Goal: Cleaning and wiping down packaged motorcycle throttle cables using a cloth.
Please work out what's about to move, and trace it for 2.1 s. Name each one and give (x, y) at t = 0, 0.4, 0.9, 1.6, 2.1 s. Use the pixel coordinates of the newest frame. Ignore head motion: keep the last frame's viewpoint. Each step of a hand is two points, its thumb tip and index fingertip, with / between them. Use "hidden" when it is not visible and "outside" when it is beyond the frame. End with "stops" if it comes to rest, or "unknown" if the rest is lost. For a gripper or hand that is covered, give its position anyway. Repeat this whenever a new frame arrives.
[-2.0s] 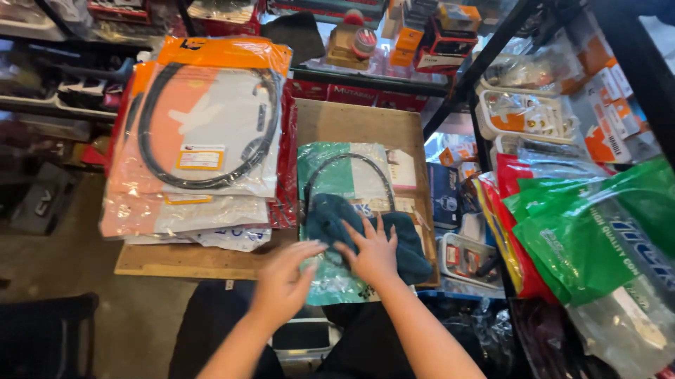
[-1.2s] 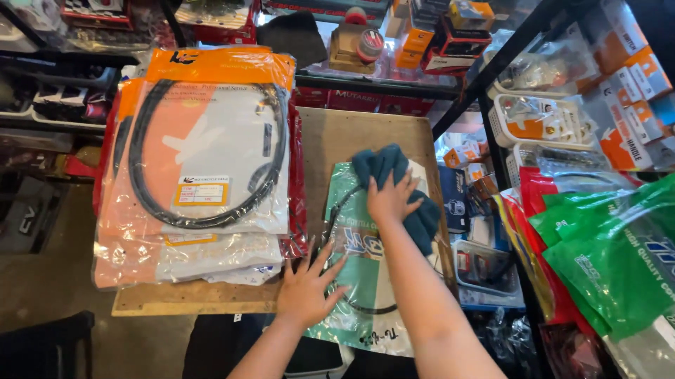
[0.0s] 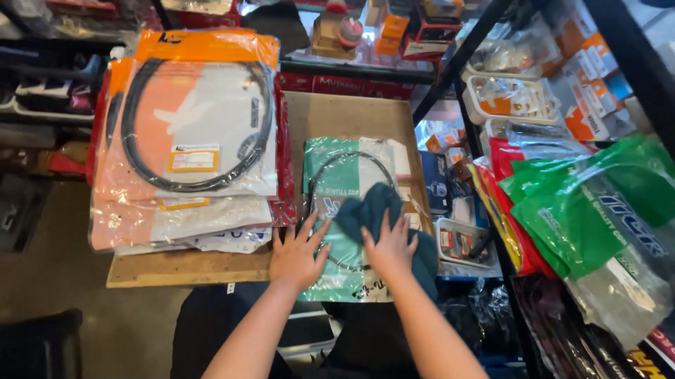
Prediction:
dark teal cloth: (385, 230) (384, 180) (377, 178) (376, 244) (395, 183)
right hand: (362, 231)/(385, 211) (357, 171)/(375, 164) (350, 175)/(359, 155) (352, 249)/(366, 225) (376, 172)/(392, 160)

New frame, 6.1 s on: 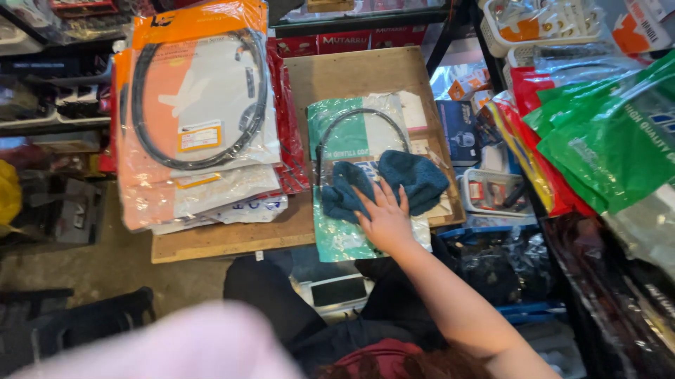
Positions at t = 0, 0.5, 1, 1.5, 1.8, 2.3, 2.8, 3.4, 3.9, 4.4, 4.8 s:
dark teal cloth: (384, 186) (388, 172) (376, 122) (361, 105) (359, 103) (368, 124) (424, 200) (463, 188) (510, 210) (426, 181) (421, 165)
green and clear Tiger cable packet: (364, 176) (362, 172) (363, 171) (362, 170) (359, 170) (364, 167) (364, 167) (365, 167) (334, 136) (376, 157) (384, 137)
right hand: (357, 212)/(356, 188) (344, 189)/(355, 156) (332, 117)/(366, 97) (313, 119)/(346, 81) (311, 119)/(341, 79) (332, 135)/(337, 122) (395, 227)/(400, 208) (490, 196)/(475, 183) (551, 221)/(537, 194) (414, 189)/(412, 173) (385, 158)/(388, 136)

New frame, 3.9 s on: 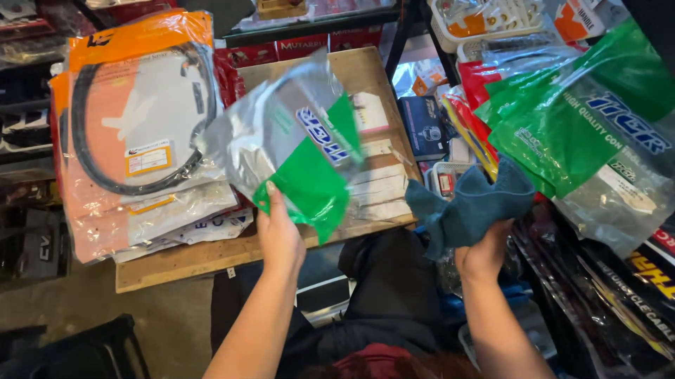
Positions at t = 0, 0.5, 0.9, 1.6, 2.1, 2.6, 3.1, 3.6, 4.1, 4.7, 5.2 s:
dark teal cloth: (469, 206) (390, 183) (385, 166) (384, 183) (358, 123) (361, 153) (352, 127) (375, 115) (358, 146) (355, 148) (365, 134)
green and clear Tiger cable packet: (290, 147) (339, 163) (345, 142) (346, 161) (344, 160) (346, 162) (344, 168) (346, 162) stops
left hand: (277, 191)/(287, 190) (326, 234)/(329, 224) (331, 211)/(329, 188) (332, 222)/(334, 205) (330, 218)/(335, 203) (330, 220)/(336, 205) (331, 220)/(336, 206) (329, 218)/(335, 202) stops
right hand: (507, 214)/(493, 188) (379, 192)/(376, 176) (349, 163)/(350, 140) (346, 193)/(342, 171) (319, 117)/(333, 95) (321, 169)/(308, 155) (306, 121)/(308, 106) (340, 119)/(339, 99) (377, 94)/(388, 94) (374, 103)/(381, 71) (323, 162)/(317, 142)

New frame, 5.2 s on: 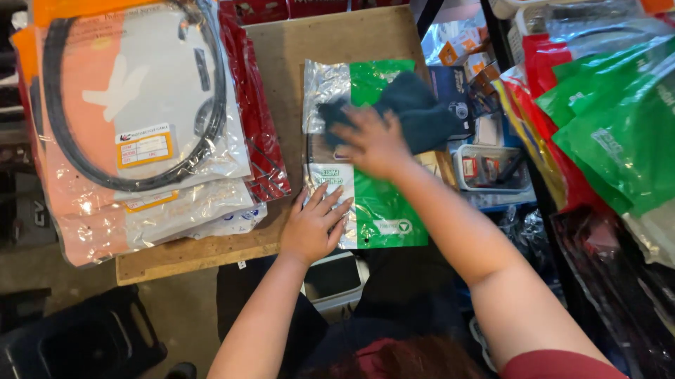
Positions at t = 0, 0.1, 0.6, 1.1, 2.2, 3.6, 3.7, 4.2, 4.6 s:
dark teal cloth: (392, 121) (406, 106) (406, 103) (401, 169) (401, 188) (390, 138) (393, 165) (440, 199) (397, 207)
left hand: (343, 218)/(352, 200) (343, 218)/(351, 199) (344, 218)/(351, 201) (346, 223)/(351, 205) (339, 223)/(341, 200) (350, 214)/(328, 177) (353, 217)/(331, 176) (350, 212)/(336, 183) (339, 211)/(326, 173)
right hand: (340, 151)/(335, 127) (356, 121)/(358, 96) (356, 109)/(359, 96) (364, 196)/(361, 171) (360, 227)/(347, 207) (345, 160)/(340, 153) (353, 194)/(347, 186) (409, 217)/(406, 209) (341, 216)/(339, 215)

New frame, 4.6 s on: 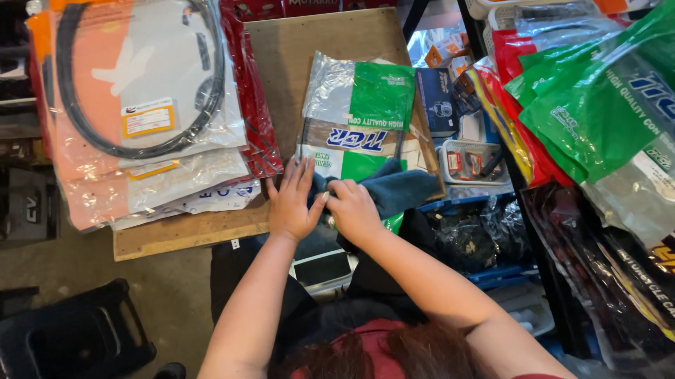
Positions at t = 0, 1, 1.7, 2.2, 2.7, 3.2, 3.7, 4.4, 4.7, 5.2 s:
dark teal cloth: (380, 192) (354, 183) (393, 197) (387, 194) (365, 147) (373, 92) (367, 185) (364, 110) (315, 113) (344, 158)
green and clear Tiger cable packet: (354, 142) (357, 137) (355, 138) (353, 135) (332, 132) (339, 131) (344, 137) (341, 135) (341, 135) (346, 138)
left hand: (326, 195)/(313, 159) (299, 241)/(295, 219) (301, 235)/(295, 218) (328, 200)/(322, 175) (328, 198)/(325, 175) (329, 200)/(326, 177) (329, 198)/(325, 184) (332, 203)/(336, 182) (333, 201)/(337, 181) (332, 202)/(326, 194)
right hand: (328, 201)/(326, 200) (307, 201)/(303, 194) (353, 218)/(350, 209) (362, 204)/(357, 190) (336, 143)/(335, 120) (344, 76)/(359, 60) (343, 197)/(340, 172) (332, 91)/(351, 70) (281, 98)/(286, 90) (314, 151)/(325, 129)

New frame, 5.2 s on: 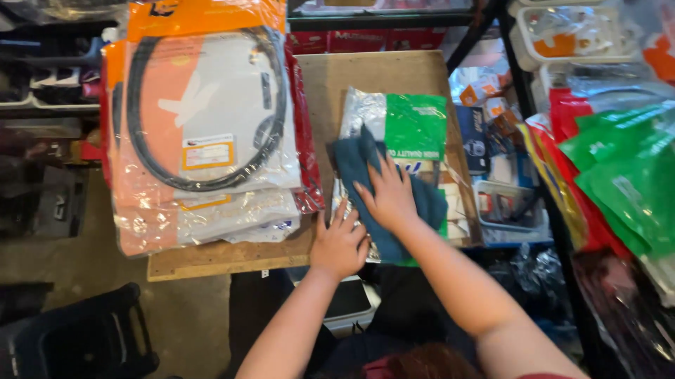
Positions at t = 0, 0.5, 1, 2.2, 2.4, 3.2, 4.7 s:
dark teal cloth: (385, 195) (412, 216) (411, 142) (391, 240) (408, 258) (442, 239) (398, 235)
green and clear Tiger cable packet: (390, 176) (388, 176) (384, 176) (394, 183) (398, 164) (401, 187) (399, 184)
left hand: (369, 239)/(364, 229) (369, 236)/(371, 218) (367, 237)/(372, 218) (359, 236)/(347, 202) (360, 239)/(342, 197) (364, 232)/(362, 210) (357, 236)/(359, 223)
right hand: (356, 185)/(367, 164) (382, 200)/(402, 174) (385, 117)/(410, 101) (405, 255)/(391, 244) (434, 233)/(430, 224) (466, 235)/(465, 235) (374, 256)/(371, 231)

